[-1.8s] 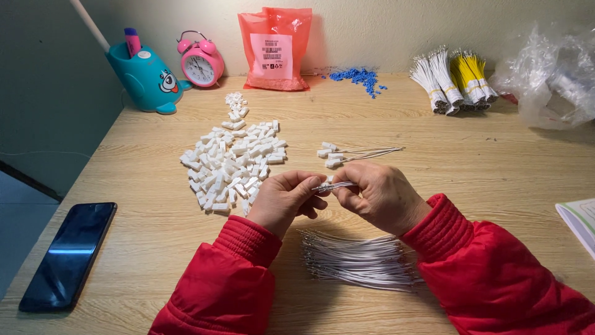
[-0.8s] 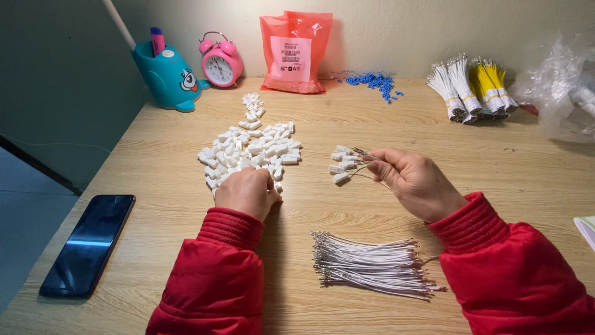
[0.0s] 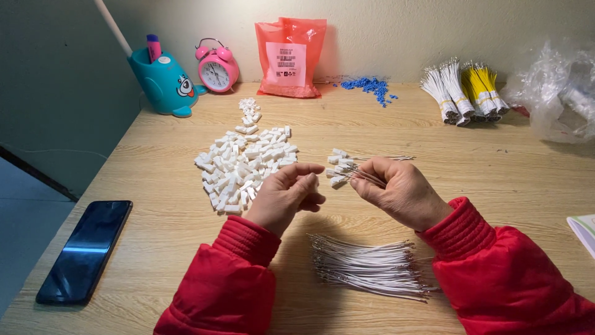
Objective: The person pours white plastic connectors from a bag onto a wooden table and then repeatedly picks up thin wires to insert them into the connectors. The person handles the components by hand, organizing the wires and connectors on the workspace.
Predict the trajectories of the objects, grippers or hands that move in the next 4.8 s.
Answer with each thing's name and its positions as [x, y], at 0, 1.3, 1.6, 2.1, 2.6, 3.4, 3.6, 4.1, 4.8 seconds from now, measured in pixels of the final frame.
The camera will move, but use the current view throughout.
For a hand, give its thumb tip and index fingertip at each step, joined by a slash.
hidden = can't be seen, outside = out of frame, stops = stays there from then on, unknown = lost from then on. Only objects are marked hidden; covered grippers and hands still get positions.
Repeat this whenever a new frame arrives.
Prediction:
small bunch of white wires: [364, 174] [355, 184] [353, 185] [350, 186] [356, 176] [354, 169] [348, 177] [347, 178] [349, 184]
white plastic connector: hidden [333, 182] [333, 182] [333, 184] [339, 180] [346, 184] hidden hidden hidden
left hand: [314, 178]/[320, 170] [326, 182]/[324, 175] [327, 183]/[325, 176] [329, 183]/[329, 172] [279, 186]/[276, 168] [299, 192]/[308, 179] [330, 187]/[332, 175] [331, 184]/[333, 182] [335, 185]/[334, 184]
right hand: [354, 185]/[349, 181] [350, 186]/[348, 184] [348, 189]/[347, 186] [346, 190]/[348, 187] [354, 178]/[350, 178] [360, 176]/[350, 169] [349, 180]/[340, 182] [347, 181]/[339, 185] [341, 190]/[338, 186]

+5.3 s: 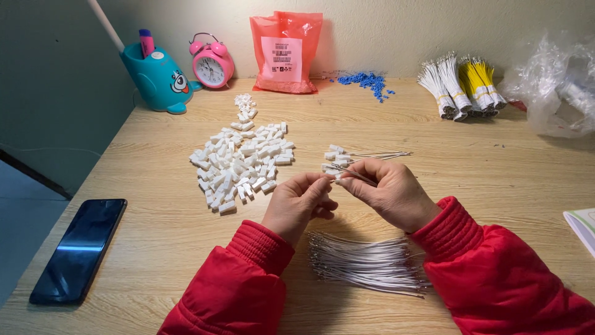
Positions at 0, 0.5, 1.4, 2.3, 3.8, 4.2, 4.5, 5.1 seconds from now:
small bunch of white wires: [353, 174] [354, 172] [360, 172] [356, 180] [364, 153] [353, 157] [344, 170] [343, 173]
white plastic connector: hidden [317, 178] [324, 180] [332, 186] [343, 178] [343, 178] hidden hidden
left hand: [328, 178]/[332, 179] [315, 176]/[317, 164] [327, 184]/[325, 171] [328, 188]/[329, 181] [277, 187]/[274, 185] [287, 191]/[282, 192] [318, 188]/[319, 174] [327, 183]/[328, 179]
right hand: [342, 181]/[340, 177] [346, 179]/[343, 180] [353, 179]/[350, 180] [351, 188]/[347, 186] [370, 158]/[365, 157] [354, 168]/[346, 166] [344, 176]/[338, 183] [341, 177]/[334, 181]

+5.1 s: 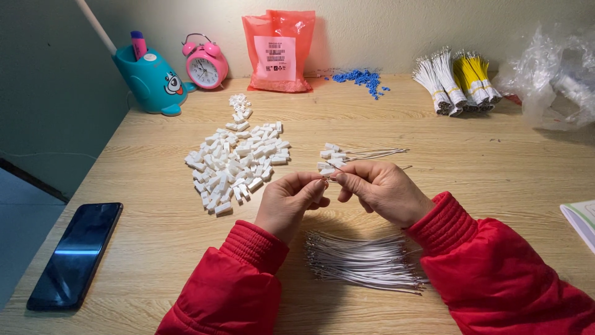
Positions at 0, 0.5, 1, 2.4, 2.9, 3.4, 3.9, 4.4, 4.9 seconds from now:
small bunch of white wires: [338, 171] [343, 177] [350, 175] [351, 182] [344, 183] [351, 169] [352, 165] [340, 170] [345, 181]
white plastic connector: hidden [315, 185] [313, 180] [317, 184] [324, 188] [329, 172] [331, 188] stops
left hand: [324, 181]/[324, 177] [312, 173]/[315, 169] [305, 167]/[310, 174] [312, 170]/[312, 181] [320, 174]/[318, 183] [271, 173]/[266, 170] [280, 180]/[274, 184] [304, 185]/[318, 168] [327, 186]/[328, 179]
right hand: [336, 175]/[330, 179] [336, 184]/[334, 184] [344, 186]/[340, 186] [343, 190]/[341, 193] [339, 190]/[334, 193] [355, 169]/[346, 169] [355, 161]/[349, 164] [341, 176]/[339, 182] [337, 185]/[333, 183]

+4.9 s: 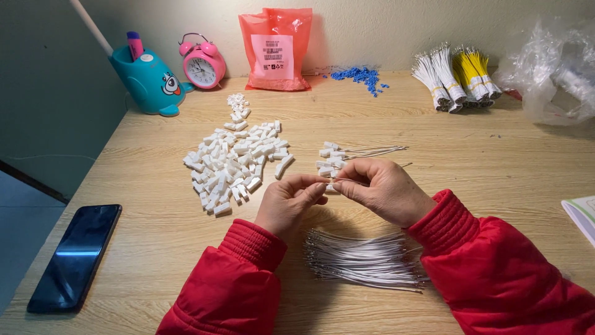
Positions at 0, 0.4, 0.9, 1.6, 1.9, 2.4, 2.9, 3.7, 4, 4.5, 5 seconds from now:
small bunch of white wires: [344, 180] [352, 172] [355, 173] [356, 176] [351, 181] [345, 183] [350, 163] [340, 173] [344, 176] stops
white plastic connector: hidden [316, 179] [320, 182] [322, 185] [324, 187] [331, 176] [337, 166] hidden hidden hidden hidden
left hand: [327, 184]/[327, 177] [320, 187]/[311, 171] [321, 189]/[321, 175] [320, 189]/[321, 174] [323, 189]/[325, 176] [323, 187]/[324, 176] [283, 170]/[286, 159] [309, 177]/[312, 163] [309, 173]/[308, 163] [305, 168]/[304, 163] [310, 172]/[308, 169]
right hand: [336, 184]/[332, 182] [346, 180]/[341, 178] [350, 181]/[344, 179] [349, 184]/[346, 184] [344, 189]/[341, 189] [341, 188]/[337, 188] [351, 166]/[343, 164] [340, 178]/[336, 176] [341, 180]/[337, 178] stops

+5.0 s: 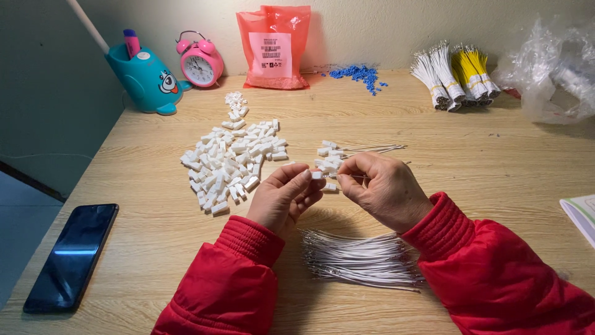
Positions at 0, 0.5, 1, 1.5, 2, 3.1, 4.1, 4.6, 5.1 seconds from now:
thicker bunch of white wires: hidden hidden hidden hidden [327, 234] [336, 209] [340, 186] [356, 144] [354, 166]
white plastic connector: [317, 175] [324, 180] [332, 177] hidden hidden hidden hidden hidden hidden
left hand: [309, 172]/[307, 169] [317, 179]/[314, 176] [276, 169]/[279, 156] [291, 176]/[292, 172] [289, 177]/[291, 170] [302, 187]/[311, 178] [342, 253]/[347, 240] [313, 194]/[325, 182] [329, 178]/[330, 170]
right hand: [343, 177]/[339, 176] [337, 183]/[336, 185] [350, 171]/[344, 170] [333, 249]/[349, 238] [341, 239]/[352, 238] [329, 227]/[327, 226] [340, 192]/[348, 199] [351, 156]/[350, 159] [346, 178]/[342, 175]

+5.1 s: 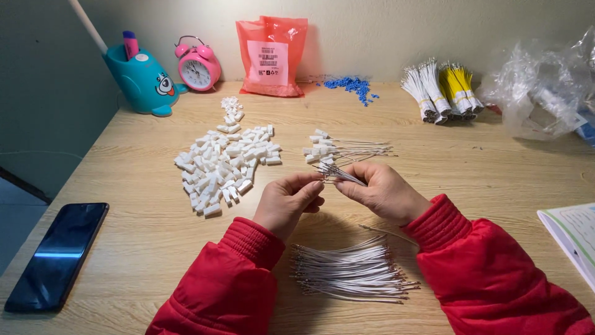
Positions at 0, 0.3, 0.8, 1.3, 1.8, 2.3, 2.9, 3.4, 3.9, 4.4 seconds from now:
thicker bunch of white wires: [345, 175] [343, 177] [350, 168] [349, 168] [344, 175] [334, 181] [372, 211] [365, 207] [361, 168] [347, 174]
white plastic connector: [308, 190] [310, 187] [313, 183] [312, 185] [314, 187] [316, 187] [316, 172] [318, 175] [318, 175] hidden
left hand: [321, 186]/[322, 178] [321, 187]/[323, 181] [310, 186]/[315, 173] [303, 177]/[316, 179] [303, 177]/[318, 182] [305, 177]/[316, 183] [309, 161]/[317, 165] [276, 157]/[279, 147] [271, 166]/[272, 168] [312, 185]/[317, 175]
right hand: [337, 186]/[334, 183] [332, 188]/[329, 187] [344, 180]/[343, 178] [343, 179]/[343, 177] [341, 187]/[337, 183] [332, 190]/[328, 190] [378, 212]/[377, 214] [370, 215]/[376, 213] [366, 182]/[362, 184] [348, 187]/[345, 191]

